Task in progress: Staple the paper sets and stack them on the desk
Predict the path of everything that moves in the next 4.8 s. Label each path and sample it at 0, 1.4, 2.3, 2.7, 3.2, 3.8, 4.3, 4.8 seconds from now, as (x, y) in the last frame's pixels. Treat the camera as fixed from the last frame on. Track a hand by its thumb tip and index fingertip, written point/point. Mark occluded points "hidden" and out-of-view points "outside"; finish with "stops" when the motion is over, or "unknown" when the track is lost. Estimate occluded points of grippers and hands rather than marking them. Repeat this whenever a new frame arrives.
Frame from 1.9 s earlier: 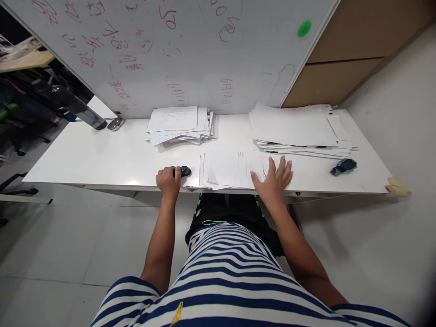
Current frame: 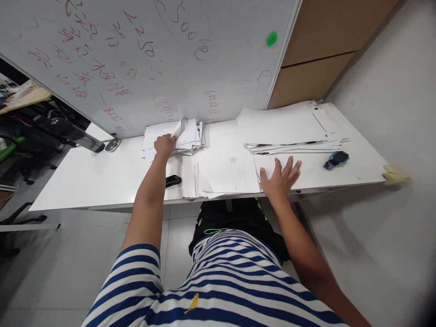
black stapler: (171, 182) (171, 182) (171, 182) (171, 182) (171, 182) (166, 183) (166, 191) (170, 194)
paper set with dense text: (164, 133) (163, 134) (223, 171) (225, 165) (225, 173) (212, 183) (208, 185) (203, 192)
left hand: (175, 137)/(173, 141) (173, 136)/(173, 142) (174, 184)/(188, 172) (200, 176)/(201, 169) (210, 177)/(211, 173) (176, 184)/(167, 173) (176, 188)/(171, 183) (178, 189)/(176, 184)
right hand: (262, 170)/(275, 159) (262, 170)/(274, 160) (239, 179)/(238, 173) (239, 173)/(242, 167) (236, 178)/(239, 175) (223, 188)/(226, 179) (219, 190)/(221, 180) (212, 189)/(214, 180)

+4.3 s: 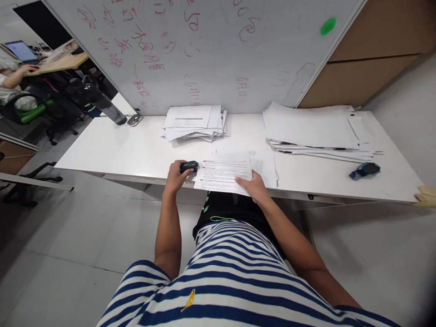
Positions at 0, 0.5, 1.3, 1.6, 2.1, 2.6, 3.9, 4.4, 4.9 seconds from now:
black stapler: (187, 167) (193, 170) (194, 165) (198, 157) stops
paper set with dense text: (223, 173) (217, 178) (216, 180) (225, 171) (243, 168) stops
paper set with sparse title page: (188, 117) (188, 117) (188, 117) (188, 117) (188, 117) (188, 117) (192, 114) (192, 115) (209, 125)
left hand: (191, 169)/(188, 164) (195, 170)/(192, 166) (201, 151)/(198, 149) (183, 153)/(189, 157) (180, 157)/(185, 166) (175, 154)/(176, 161) (196, 120)/(197, 108) (196, 123)/(194, 118) unknown
right hand: (235, 178)/(237, 170) (229, 176)/(231, 168) (229, 184)/(225, 180) (239, 168)/(237, 171) (264, 173)/(270, 164) (282, 166)/(300, 154) (284, 167)/(296, 156) stops

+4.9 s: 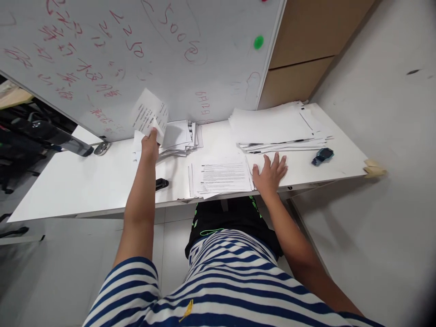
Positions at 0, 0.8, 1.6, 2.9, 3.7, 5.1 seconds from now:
paper set with dense text: (223, 175) (183, 167) (182, 181) (200, 181) (202, 184) (205, 188)
paper set with sparse title page: (177, 143) (226, 167) (233, 177) (280, 167) (280, 168) (277, 167)
right hand: (255, 166)/(263, 156) (241, 174)/(239, 168) (249, 182)/(253, 172) (289, 179)/(292, 172) stops

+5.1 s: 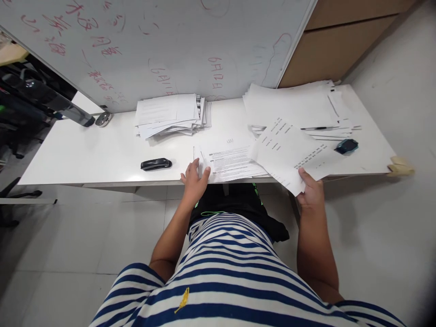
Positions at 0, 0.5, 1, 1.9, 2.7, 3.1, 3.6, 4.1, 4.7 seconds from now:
black stapler: (156, 163) (156, 163) (156, 163) (156, 163) (156, 163) (156, 163) (156, 163) (164, 169) (168, 172)
paper set with sparse title page: (290, 155) (289, 154) (280, 152) (261, 148) (228, 155) (229, 151) (217, 168) (211, 169) (204, 173)
left hand: (208, 168)/(201, 159) (192, 156)/(190, 152) (190, 148)/(193, 152) (204, 168)/(189, 143) (210, 160)/(205, 155) (214, 157)/(213, 156) (168, 168)/(159, 158) (173, 170)/(169, 165) (175, 169)/(174, 164)

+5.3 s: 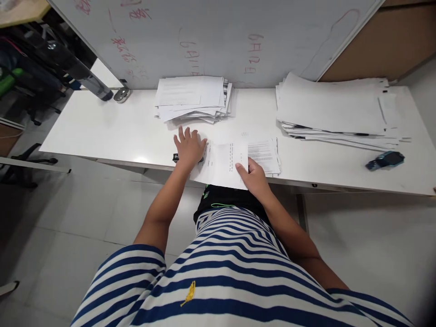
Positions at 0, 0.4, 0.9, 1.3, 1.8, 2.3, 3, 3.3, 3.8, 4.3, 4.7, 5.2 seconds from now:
black stapler: (185, 159) (198, 153) stops
paper set with sparse title page: (223, 163) (220, 164) (257, 162) (251, 153) stops
paper set with printed paragraphs: (189, 93) (189, 93) (189, 93) (189, 93) (189, 93) (189, 93) (189, 93) (189, 93) (189, 93) (189, 93) (188, 90) (205, 84)
left hand: (206, 141)/(200, 134) (179, 138)/(186, 137) (182, 145)/(188, 157) (182, 145)/(188, 157) (181, 146)/(186, 157) (163, 136)/(165, 146) (213, 106)/(212, 100) (213, 106)/(212, 105) (214, 105)/(213, 104) (214, 106)/(212, 104) (212, 102)/(211, 103) (208, 78)/(208, 84)
right hand: (237, 164)/(235, 161) (239, 167)/(234, 164) (283, 167)/(279, 165) (275, 152)/(272, 152) (290, 152)/(296, 148) (300, 153)/(297, 151) stops

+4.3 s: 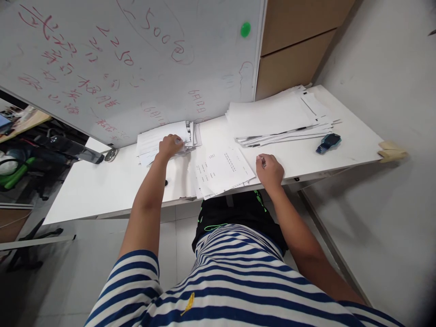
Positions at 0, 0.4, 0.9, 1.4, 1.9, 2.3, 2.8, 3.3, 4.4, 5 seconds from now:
black stapler: (166, 183) (166, 183) (166, 183) (166, 183) (166, 183) (166, 183) (166, 183) (166, 183) (166, 183) (154, 189)
paper set with printed paragraphs: (160, 137) (160, 138) (168, 131) (187, 152) (195, 157) (210, 163) (235, 171) (264, 159) (200, 177) (208, 185)
loose white sheet: hidden hidden hidden hidden (149, 160) (149, 160) (167, 153) (158, 137) (155, 146) (155, 146)
left hand: (182, 143)/(182, 142) (180, 141)/(181, 141) (166, 129)/(168, 132) (125, 137)/(132, 142) (183, 167)/(186, 160) (200, 172)/(202, 168) (189, 169)/(186, 156) (159, 147)/(162, 137) (188, 189)/(192, 179) (160, 186)/(157, 181)
right hand: (259, 158)/(258, 157) (259, 158)/(258, 157) (259, 158)/(257, 157) (222, 181)/(224, 145) (210, 169)/(211, 162) (220, 167)/(224, 161) (247, 166)/(250, 162) (266, 172)/(273, 162) (225, 186)/(225, 176) (226, 189)/(225, 183)

